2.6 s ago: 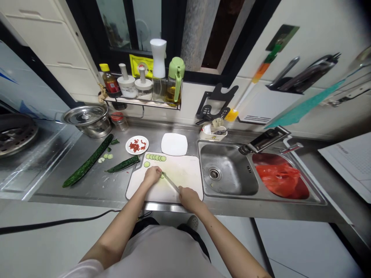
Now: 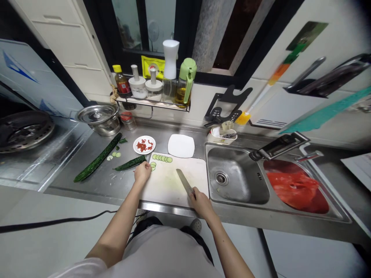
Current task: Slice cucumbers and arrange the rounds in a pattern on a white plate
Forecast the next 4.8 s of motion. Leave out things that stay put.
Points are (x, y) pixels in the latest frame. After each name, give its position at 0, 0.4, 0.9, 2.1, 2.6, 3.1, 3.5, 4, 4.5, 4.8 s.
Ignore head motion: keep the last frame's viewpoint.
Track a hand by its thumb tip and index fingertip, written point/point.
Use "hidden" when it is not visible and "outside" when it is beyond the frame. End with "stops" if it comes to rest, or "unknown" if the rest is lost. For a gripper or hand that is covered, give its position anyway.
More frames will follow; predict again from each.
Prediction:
kitchen knife: (185, 184) (186, 183) (188, 184) (179, 189) (178, 189) stops
cucumber slice: (169, 160) (169, 160) (170, 160) (168, 177) stops
left hand: (149, 167)/(150, 167) (163, 163)/(165, 160) (168, 160)/(169, 158) (164, 174)/(166, 173) stops
right hand: (191, 193)/(192, 195) (192, 193)/(192, 194) (194, 194)/(194, 194) (186, 199)/(185, 199) (186, 202)/(185, 200) (186, 200)/(183, 197) stops

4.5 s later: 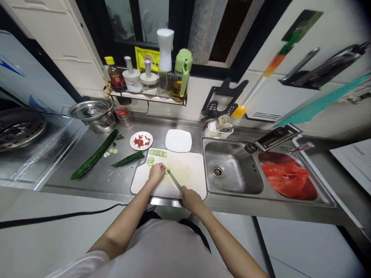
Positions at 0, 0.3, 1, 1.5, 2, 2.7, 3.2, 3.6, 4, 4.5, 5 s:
kitchen knife: (176, 182) (175, 181) (174, 181) (179, 183) (185, 180) (183, 180) (183, 180) (182, 180) (183, 180) stops
cucumber slice: (168, 171) (167, 171) (167, 171) (167, 172) (168, 172) (150, 166) (150, 166) hidden hidden hidden hidden
cucumber slice: (165, 154) (165, 154) (165, 154) (165, 154) (165, 154) (165, 154) (165, 154) (165, 154) (165, 154) (165, 154) (168, 165)
left hand: (163, 171)/(165, 169) (163, 170)/(165, 169) (162, 170)/(165, 169) (162, 170)/(165, 169) (166, 171)/(166, 170) (147, 165)/(147, 165) (146, 166)/(147, 165) (149, 163)/(150, 161) (163, 155)/(162, 152) (164, 155)/(165, 153) (166, 164)/(168, 162)
right hand: (185, 194)/(182, 192) (184, 193)/(181, 190) (185, 193)/(181, 190) (186, 191)/(186, 192) (190, 190)/(190, 192) (189, 190)/(189, 192) (189, 190)/(189, 192) (189, 191)/(189, 192) stops

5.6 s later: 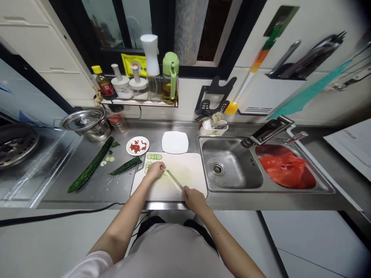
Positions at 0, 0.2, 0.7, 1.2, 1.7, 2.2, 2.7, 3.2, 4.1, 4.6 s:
kitchen knife: (176, 182) (176, 182) (175, 182) (174, 182) (175, 182) (174, 181) (174, 181) (175, 182) (177, 185) (183, 185)

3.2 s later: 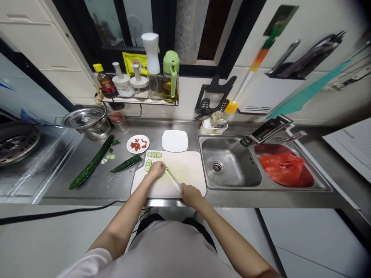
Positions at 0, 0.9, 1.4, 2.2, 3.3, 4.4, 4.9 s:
kitchen knife: (174, 179) (176, 182) (183, 182) (181, 182) (182, 181) (183, 177) (183, 175)
cucumber slice: (166, 170) (166, 170) (167, 170) (147, 173) hidden hidden hidden
left hand: (162, 170)/(165, 169) (162, 171)/(165, 168) (164, 170)/(164, 170) (146, 171)/(145, 172) (154, 161)/(155, 157) (159, 156)/(159, 153) (158, 158)/(160, 154)
right hand: (185, 191)/(182, 189) (186, 193)/(184, 192) (190, 191)/(189, 193) (188, 191)/(188, 193) (190, 190)/(190, 193) (190, 187)/(189, 188) (189, 186)/(189, 186)

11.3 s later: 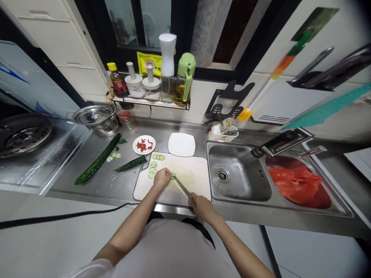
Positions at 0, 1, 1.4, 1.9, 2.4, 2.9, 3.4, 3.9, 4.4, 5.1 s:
kitchen knife: (183, 188) (186, 183) (187, 180) (187, 179) (183, 183) (181, 183) stops
cucumber slice: (173, 176) (150, 178) hidden hidden hidden hidden hidden hidden hidden hidden
cucumber slice: (162, 158) (162, 158) (162, 158) (163, 158) (171, 172) stops
left hand: (169, 176)/(170, 175) (149, 175)/(148, 172) (161, 159)/(160, 153) (160, 159)/(162, 157) (167, 170)/(169, 169) (165, 170)/(168, 169) (165, 170)/(168, 169) (166, 169)/(168, 169) (166, 169)/(169, 169) (169, 172)/(168, 170)
right hand: (193, 200)/(191, 200) (194, 194)/(193, 194) (194, 192)/(193, 193) (194, 191)/(193, 191) (191, 193)/(190, 193) (190, 193)/(189, 193) stops

